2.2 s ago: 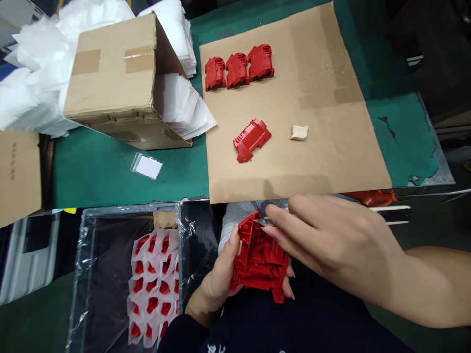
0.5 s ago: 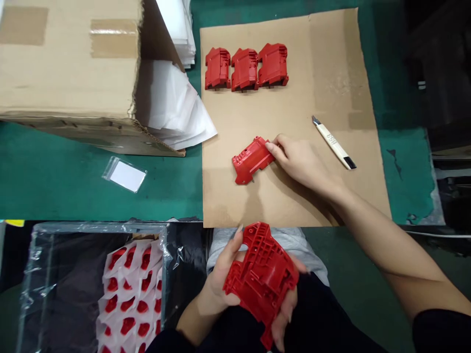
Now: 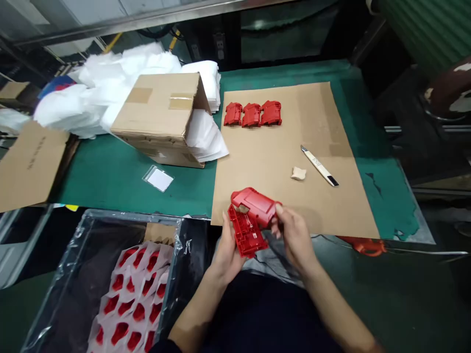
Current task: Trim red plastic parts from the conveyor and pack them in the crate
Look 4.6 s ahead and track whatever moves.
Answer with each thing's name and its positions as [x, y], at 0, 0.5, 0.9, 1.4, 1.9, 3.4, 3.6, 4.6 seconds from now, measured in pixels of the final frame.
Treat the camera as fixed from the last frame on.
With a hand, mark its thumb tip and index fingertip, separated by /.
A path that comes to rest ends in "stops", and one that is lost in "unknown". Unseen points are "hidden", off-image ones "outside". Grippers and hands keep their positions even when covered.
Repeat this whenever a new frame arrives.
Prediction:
red ribbed plastic housing half: [247, 231] [253, 236] [250, 238] [257, 237] [260, 235] [258, 192] stops
red plastic housing cover half: [255, 205] [259, 230] [255, 231] [261, 247] [267, 241] [261, 186] stops
small beige cloth pad: [298, 174] [298, 174] [298, 174] [298, 174] [298, 174] [272, 187] [275, 193] [275, 193]
left hand: [229, 211]/[258, 217] [231, 212]/[262, 218] [228, 209]/[261, 216] [234, 217]/[262, 210] [281, 256]/[253, 211] [250, 172]/[258, 180] stops
right hand: [273, 203]/[270, 222] [271, 255]/[271, 277] [284, 256]/[270, 274] [288, 271]/[260, 255] [266, 259]/[280, 235] [275, 186]/[274, 190] [272, 186]/[270, 191] [273, 185]/[275, 194]

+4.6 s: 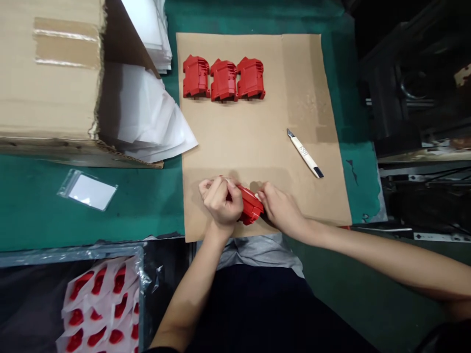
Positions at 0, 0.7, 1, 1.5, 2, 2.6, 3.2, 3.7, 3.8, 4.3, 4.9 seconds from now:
red ribbed plastic housing half: [248, 210] [245, 212] [247, 212] [247, 215] [247, 219] stops
red plastic housing cover half: [249, 202] [247, 205] [250, 205] [250, 207] [249, 210] [244, 213] [245, 214] [249, 209] stops
small beige cloth pad: [258, 196] [254, 195] [257, 193] [262, 210] [259, 204] hidden hidden [260, 214] [259, 205] [261, 217] [259, 211]
right hand: [258, 193]/[260, 201] [258, 195]/[257, 201] [258, 195]/[257, 201] [258, 198]/[256, 204] [260, 197]/[258, 203] [254, 213]/[252, 214] [252, 213]/[251, 217] [259, 201]/[256, 206] stops

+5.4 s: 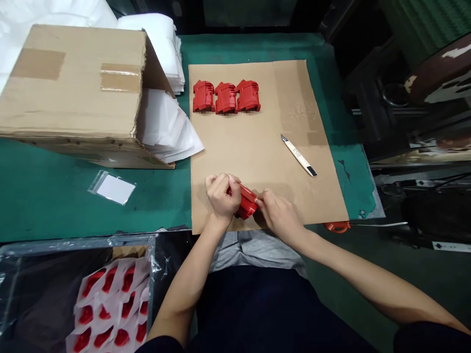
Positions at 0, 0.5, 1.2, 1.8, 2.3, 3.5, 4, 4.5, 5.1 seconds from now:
red ribbed plastic housing half: [246, 207] [247, 204] [239, 213] [239, 211] [233, 200] [250, 193] stops
red plastic housing cover half: [247, 199] [249, 197] [240, 205] [240, 204] [234, 193] [252, 187] stops
small beige cloth pad: [257, 200] [259, 194] [244, 194] [237, 187] hidden [257, 178] [260, 181] [264, 189] [264, 188]
left hand: [230, 178]/[240, 187] [230, 176]/[239, 186] [228, 196]/[237, 186] [222, 192]/[225, 176] [235, 212]/[213, 190] [250, 202]/[250, 182] stops
right hand: [256, 200]/[254, 205] [261, 190]/[257, 195] [259, 205]/[250, 204] [248, 194]/[239, 195] [249, 219]/[240, 217] [261, 183]/[254, 175] stops

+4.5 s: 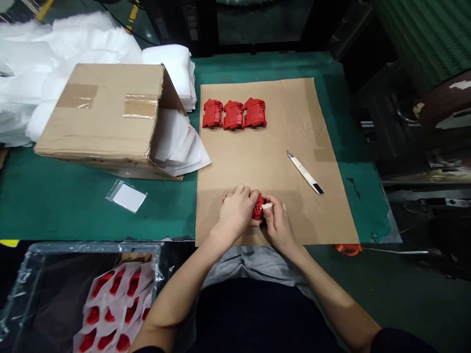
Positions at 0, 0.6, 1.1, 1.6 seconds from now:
small beige cloth pad: [267, 206] [267, 205] [264, 197] [268, 206]

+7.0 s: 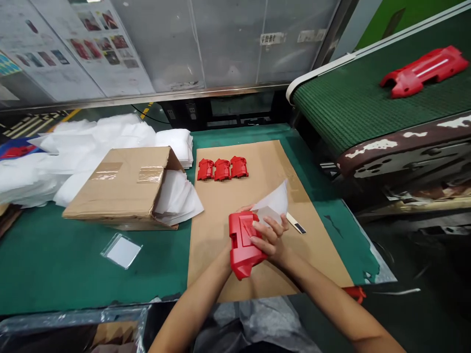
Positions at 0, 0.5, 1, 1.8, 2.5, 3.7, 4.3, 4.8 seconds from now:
red ribbed plastic housing half: [246, 247] [254, 247] [248, 236] [245, 214] [250, 212] outside outside hidden
red plastic housing cover half: [246, 241] [253, 241] [248, 230] [245, 218] [251, 216] outside outside hidden
white utility knife: [292, 221] [292, 221] [292, 221] [292, 221] [292, 221] [292, 221] [292, 221] [259, 201]
white foam pouch: [234, 196] [271, 198] [261, 194] [244, 226] [254, 222] outside outside hidden
right hand: [247, 241]/[253, 242] [256, 235]/[255, 240] [253, 224]/[249, 231] [262, 208]/[256, 202] [269, 205]/[264, 201] [235, 231]/[235, 235] [270, 228]/[277, 222] [268, 198]/[271, 199]

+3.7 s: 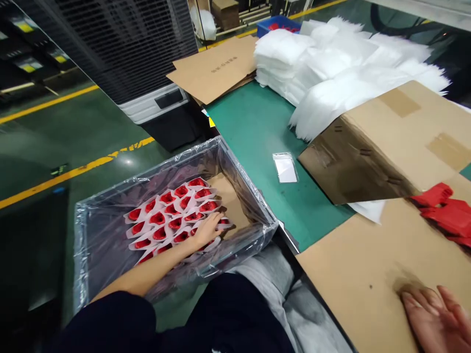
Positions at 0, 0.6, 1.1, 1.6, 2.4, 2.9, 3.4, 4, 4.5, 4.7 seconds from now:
red ribbed plastic housing half: [222, 224] [211, 218] hidden hidden hidden hidden hidden hidden hidden hidden
red plastic housing cover half: [222, 226] [211, 220] hidden hidden hidden hidden hidden hidden hidden hidden
white utility knife: outside outside [440, 281] [451, 262] [462, 259] [444, 253] outside outside outside outside
white foam pouch: [223, 227] [211, 221] hidden hidden hidden hidden hidden hidden hidden hidden
left hand: [220, 230]/[225, 218] [218, 218]/[219, 214] unknown
right hand: [448, 293]/[437, 293] outside outside outside outside outside outside outside outside outside

